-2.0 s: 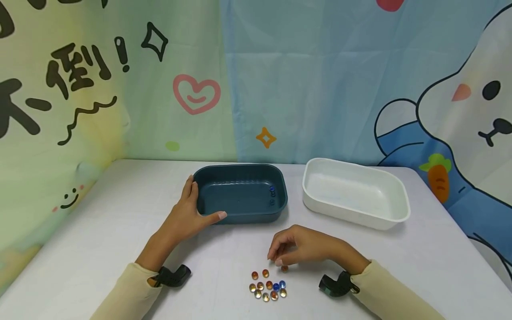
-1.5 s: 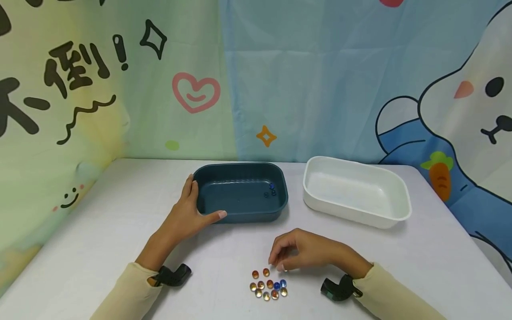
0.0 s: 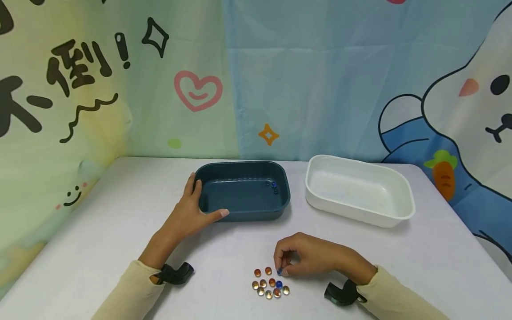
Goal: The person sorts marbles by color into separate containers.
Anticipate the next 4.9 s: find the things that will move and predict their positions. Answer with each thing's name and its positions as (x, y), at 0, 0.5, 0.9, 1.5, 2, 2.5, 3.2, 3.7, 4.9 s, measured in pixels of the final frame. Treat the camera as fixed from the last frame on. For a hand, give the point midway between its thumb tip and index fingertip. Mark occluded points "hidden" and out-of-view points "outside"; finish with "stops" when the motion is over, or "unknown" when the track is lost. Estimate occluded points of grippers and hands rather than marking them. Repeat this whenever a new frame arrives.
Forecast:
blue glass marble: (280, 272) (279, 270) (277, 266) (282, 227) (280, 191) (272, 182) (265, 172) hidden hidden
right hand: (286, 268) (283, 268) (282, 264) (287, 225) (286, 190) (279, 181) (271, 170) (265, 167) (266, 166)

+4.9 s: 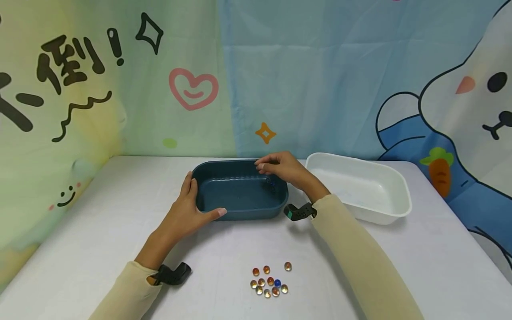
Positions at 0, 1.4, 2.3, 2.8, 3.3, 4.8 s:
blue glass marble: (278, 284) (278, 284) (278, 284) (278, 284) (278, 284) (274, 273)
right hand: (264, 165) (266, 214) (270, 257) (277, 261) (278, 266) (278, 271)

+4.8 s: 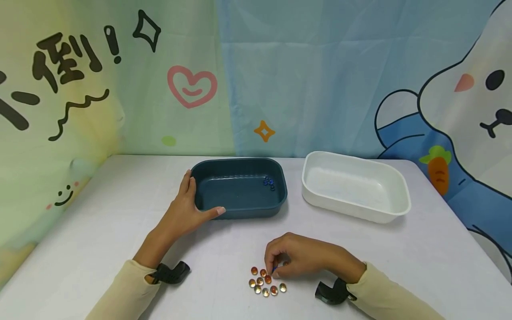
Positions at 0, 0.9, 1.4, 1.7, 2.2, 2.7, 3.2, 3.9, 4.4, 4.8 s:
blue glass marble: (273, 273) (274, 224) (272, 188) (266, 178) (257, 165) (266, 186) stops
right hand: (277, 271) (280, 225) (278, 189) (272, 178) (265, 162) (264, 162) (266, 161) (302, 168) (355, 173) (394, 178)

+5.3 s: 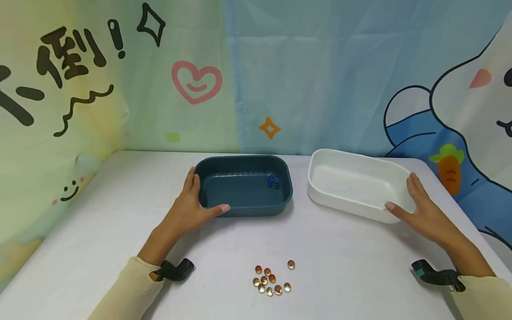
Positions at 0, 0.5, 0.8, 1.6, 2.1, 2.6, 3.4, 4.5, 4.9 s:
white plastic tray: (362, 186) (362, 187) (360, 188) (351, 203) stops
orange glass marble: (258, 269) (258, 269) (258, 269) (258, 269) (258, 269) (258, 269) (258, 269) (261, 269) (259, 255)
left hand: (220, 188) (220, 188) (220, 188) (219, 188) (219, 184) (243, 202) (263, 256) (269, 267) (267, 252)
right hand: (401, 188) (399, 191) (397, 193) (390, 203) stops

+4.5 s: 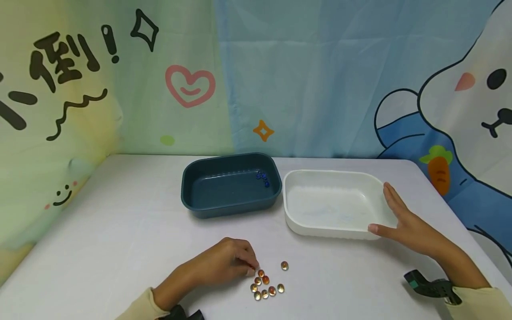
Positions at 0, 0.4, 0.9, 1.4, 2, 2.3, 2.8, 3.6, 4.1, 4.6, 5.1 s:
orange glass marble: (255, 270) (253, 256) (267, 233) (291, 208) (302, 186) (301, 178) (298, 175) (298, 197) stops
left hand: (262, 268) (260, 253) (273, 230) (296, 206) (306, 184) (306, 177) (305, 175) (306, 177) (309, 196) (304, 216) (301, 240)

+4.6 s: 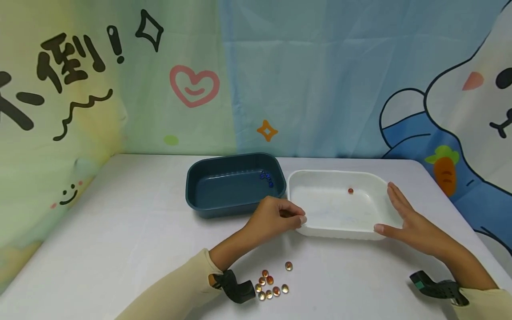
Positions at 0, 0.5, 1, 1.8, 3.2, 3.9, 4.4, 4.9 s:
orange glass marble: (289, 266) (289, 266) (289, 266) (291, 266) (292, 235) (302, 214) (304, 207) (304, 200)
left hand: (308, 216) (306, 241) (299, 257) (299, 262) (298, 234) (308, 212) (308, 205) (310, 198)

